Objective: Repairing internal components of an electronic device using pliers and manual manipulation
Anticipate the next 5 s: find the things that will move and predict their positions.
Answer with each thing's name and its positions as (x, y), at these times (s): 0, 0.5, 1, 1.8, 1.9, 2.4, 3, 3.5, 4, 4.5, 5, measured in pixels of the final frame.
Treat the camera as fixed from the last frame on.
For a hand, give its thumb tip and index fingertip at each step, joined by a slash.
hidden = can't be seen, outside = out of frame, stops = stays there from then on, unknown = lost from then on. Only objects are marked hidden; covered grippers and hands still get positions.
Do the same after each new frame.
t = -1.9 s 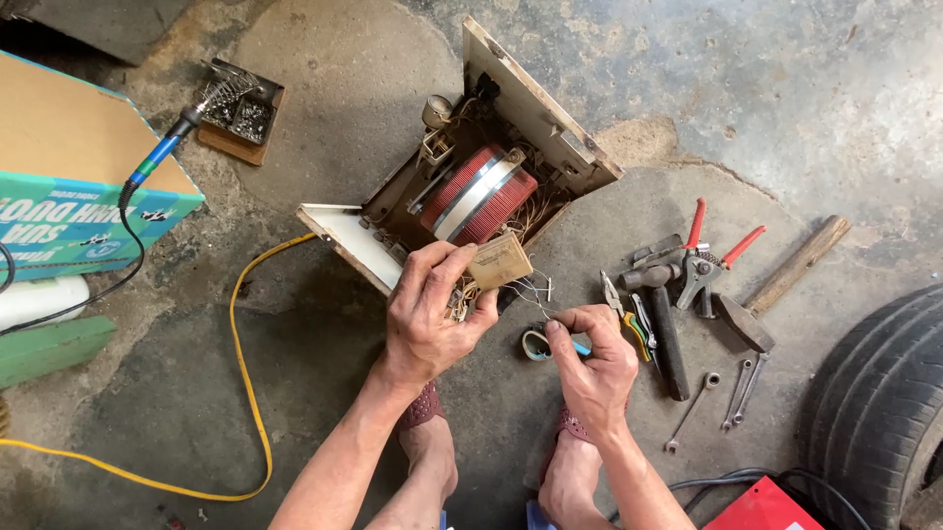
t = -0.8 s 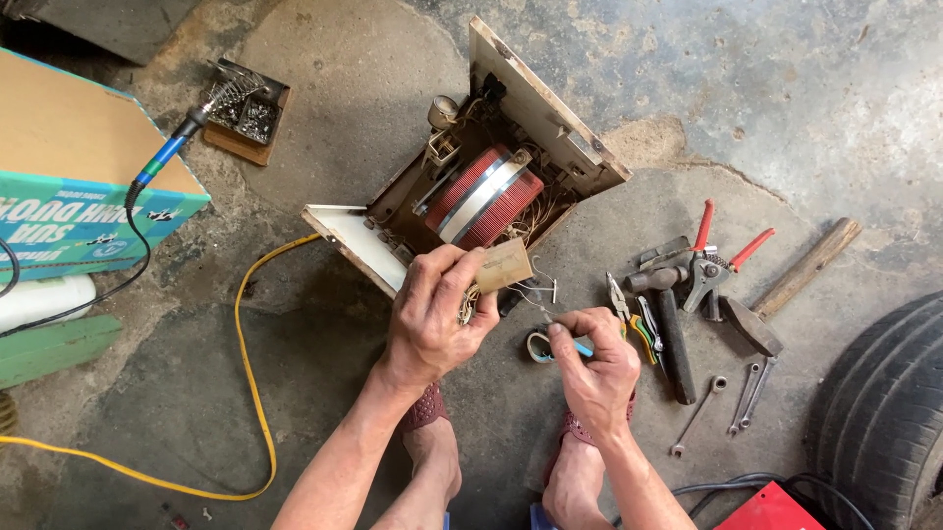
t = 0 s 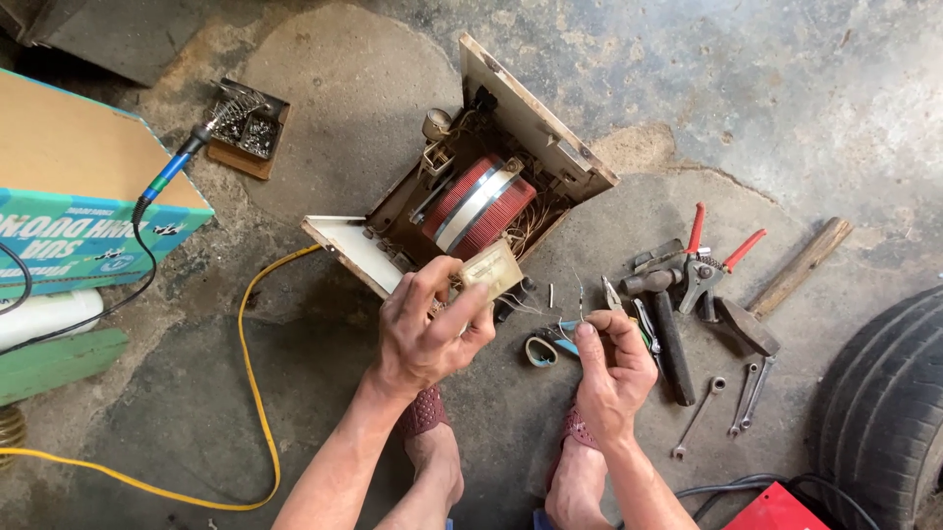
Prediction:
beige plastic box-shaped component: (492, 271) (519, 286) (517, 283) (518, 285) (518, 285) (524, 288) (516, 291) (528, 291) stops
thin silver wire: (569, 327) (562, 324) (559, 306) (569, 266) (571, 261) (575, 262) (570, 261) (583, 262) stops
left hand: (476, 293)/(481, 289) (499, 304)/(503, 306) (505, 307)/(502, 297) (503, 307)/(505, 300) (508, 308)/(507, 295) (525, 350)/(503, 293) (531, 348)/(507, 299) (518, 403)/(495, 333) (518, 388)/(521, 346) (517, 362)/(501, 311) (517, 315)/(497, 276)
right hand: (582, 334)/(588, 324) (580, 328)/(609, 313) (576, 311)/(597, 309) (543, 302)/(554, 280) (545, 302)/(556, 282) (553, 311)/(559, 288) (553, 314)/(554, 297) (555, 308)/(567, 298) stops

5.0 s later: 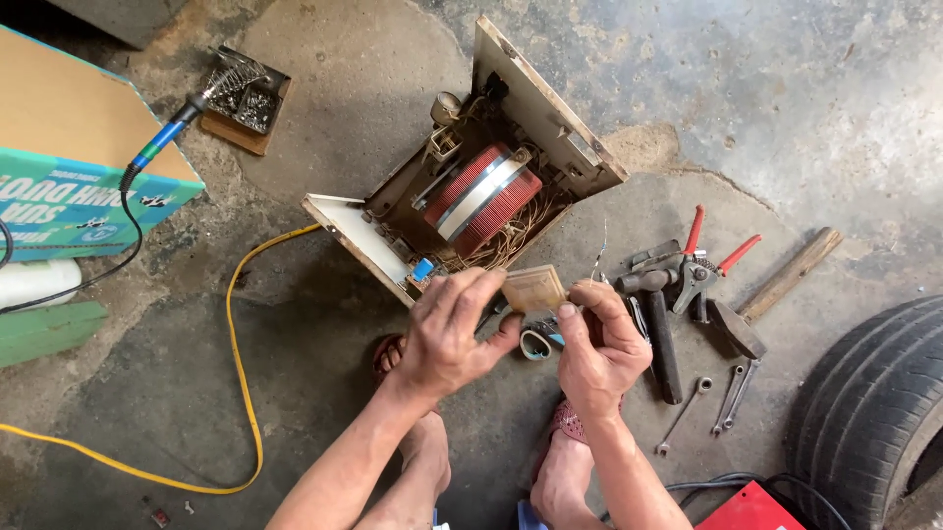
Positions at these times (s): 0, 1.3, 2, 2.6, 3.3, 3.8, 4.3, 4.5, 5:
beige plastic box-shaped component: (533, 289) (498, 244) (501, 244) (503, 247) (518, 293) (521, 294) (524, 292) (532, 291) (530, 288)
thin silver wire: (597, 264) (539, 292) (538, 291) (535, 299) (555, 285) (554, 285) (556, 287) (566, 283) (565, 273)
left hand: (525, 313)/(508, 272) (482, 267)/(457, 227) (485, 266)/(461, 226) (484, 270)/(464, 229) (495, 311)/(502, 273) (505, 308)/(504, 277) (509, 307)/(503, 280) (510, 345)/(501, 309) (523, 346)/(527, 312)
right hand: (559, 310)/(572, 299) (545, 320)/(552, 311) (544, 317)/(550, 310) (540, 323)/(545, 316) (555, 301)/(555, 298) (555, 306)/(558, 305) (557, 304)/(559, 304) (564, 299)/(568, 300) (563, 299)/(568, 300)

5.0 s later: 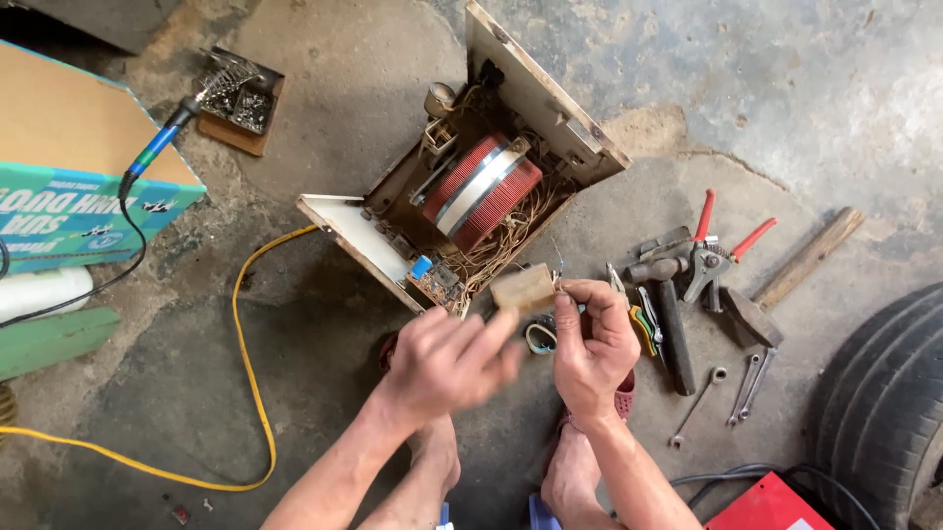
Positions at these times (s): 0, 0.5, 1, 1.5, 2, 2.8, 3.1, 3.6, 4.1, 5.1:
beige plastic box-shaped component: (523, 287) (524, 283) (524, 291) (480, 258) (473, 252) (476, 252) (478, 251) (477, 252) (478, 262) (515, 297)
thin silver wire: (560, 269) (558, 276) (559, 273) (558, 293) (529, 300) (527, 297) (524, 297) (519, 301) (543, 294) (548, 275)
left hand: (515, 348)/(518, 314) (525, 339)/(519, 295) (519, 315)/(502, 274) (481, 293)/(453, 244) (478, 286)/(444, 241) (475, 286)/(446, 239) (470, 288)/(444, 238) (468, 289)/(444, 240) (467, 289)/(442, 247) (505, 321)/(492, 285)
right hand: (559, 297)/(564, 298) (561, 297)/(564, 297) (558, 297)/(562, 299) (566, 305)/(567, 306) (533, 315)/(538, 319) (533, 316)/(536, 319) (535, 322)/(536, 319) (527, 326)/(530, 320) (557, 307)/(558, 301) (550, 302)/(550, 301)

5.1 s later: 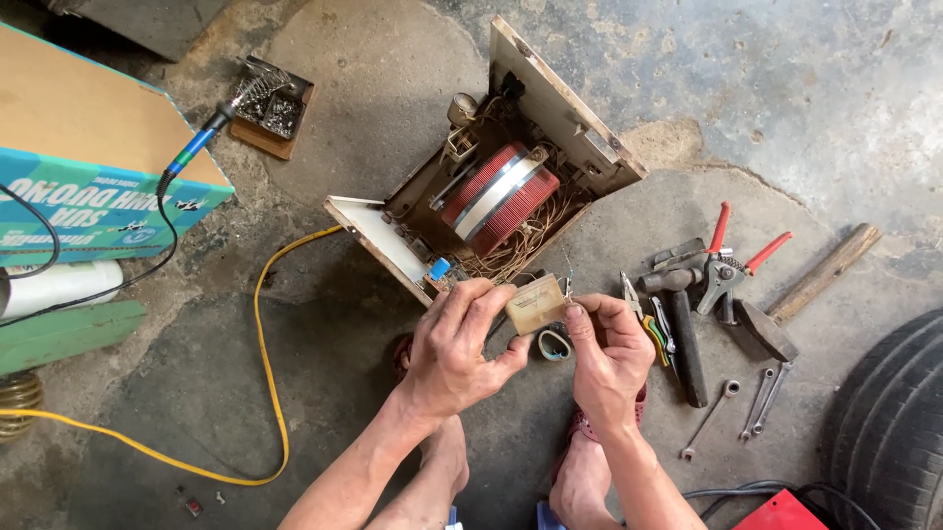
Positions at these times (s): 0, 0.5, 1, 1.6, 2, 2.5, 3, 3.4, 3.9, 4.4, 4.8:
beige plastic box-shaped component: (536, 303) (540, 296) (536, 302) (627, 326) (510, 307) (517, 280) (492, 266) (485, 266) (468, 271) (467, 292) (539, 319)
thin silver wire: (569, 284) (581, 275) (583, 285) (564, 335) (552, 365) (650, 302) (665, 271) (674, 273) (691, 265) (689, 262) (662, 291)
left hand: (526, 326)/(516, 290) (532, 400)/(501, 353) (470, 343)/(455, 306) (599, 365)/(593, 326) (498, 332)/(486, 288) (505, 314)/(495, 264) (486, 296)/(478, 271) (480, 289)/(473, 277) (458, 285)/(466, 238) (474, 324)/(468, 256) (528, 337)/(532, 289)
right hand: (570, 310)/(570, 309) (578, 313)/(584, 300) (574, 315)/(576, 305) (675, 337)/(675, 335) (585, 330)/(583, 319) (603, 297)/(605, 294) (615, 277)/(615, 279) (622, 279)/(625, 279) (631, 274)/(634, 274) (630, 265)/(643, 260) (621, 302)/(676, 272)

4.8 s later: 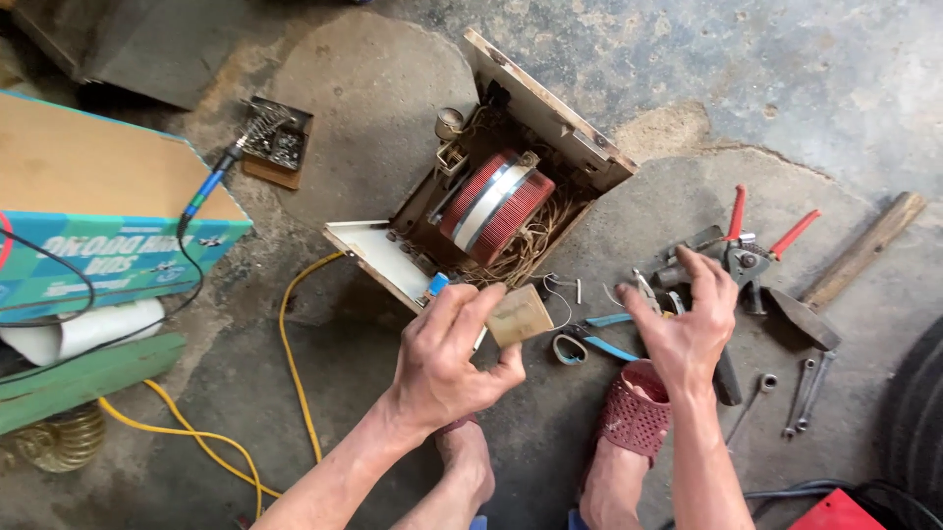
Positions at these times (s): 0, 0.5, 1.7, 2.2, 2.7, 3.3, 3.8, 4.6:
beige plastic box-shaped component: (519, 315) (549, 332) (536, 342) (536, 347) (533, 351) (533, 310) (546, 311) (526, 310)
utility knife with black and silver handle: (679, 313) (679, 313) (679, 313) (679, 313) (679, 313) (679, 313) (676, 323) (610, 337)
left hand: (512, 333)/(508, 286) (521, 353)/(538, 302) (527, 365)/(535, 306) (548, 379)/(536, 310) (543, 376)/(539, 317) (545, 346)/(524, 282) (551, 355)/(548, 283) (544, 347)/(533, 280)
right hand: (625, 287)/(680, 251) (566, 355)/(568, 320) (538, 371)/(547, 311) (544, 373)/(537, 312) (539, 379)/(538, 328) (775, 369)/(768, 363) (674, 353)/(693, 341) (600, 397)/(631, 374)

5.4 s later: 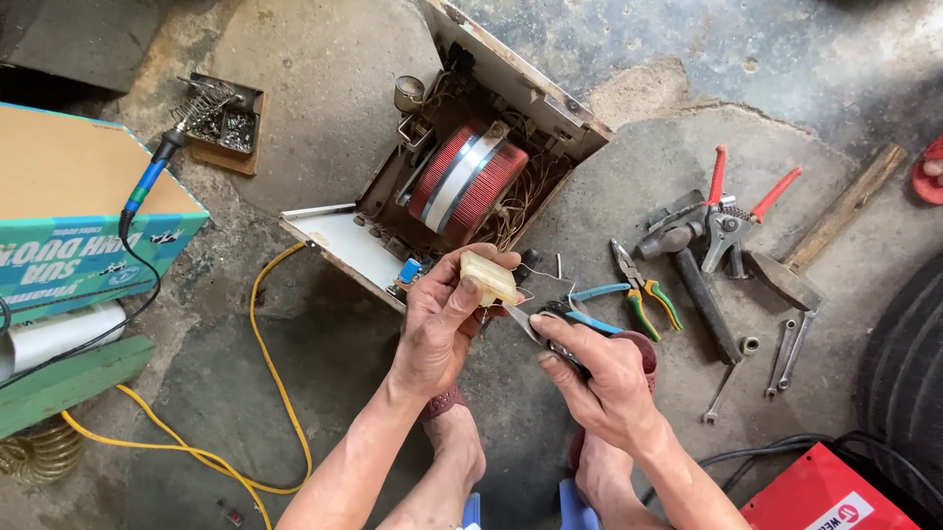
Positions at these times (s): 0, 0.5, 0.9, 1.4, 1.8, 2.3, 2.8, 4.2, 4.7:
beige plastic box-shaped component: (489, 280) (489, 281) (488, 284) (490, 286) (490, 282) (495, 288) (498, 290) (492, 300) (494, 298)
utility knife with black and silver handle: (548, 342) (543, 340) (538, 340) (537, 340) (534, 335) (536, 337) (537, 341) (527, 339) (529, 337)
left hand: (476, 289)/(493, 251) (487, 299)/(494, 253) (494, 307)/(492, 255) (493, 307)/(495, 259) (500, 313)/(491, 251) (512, 322)/(492, 253) (513, 319)/(493, 256) (498, 327)/(495, 267) (512, 343)/(502, 277)

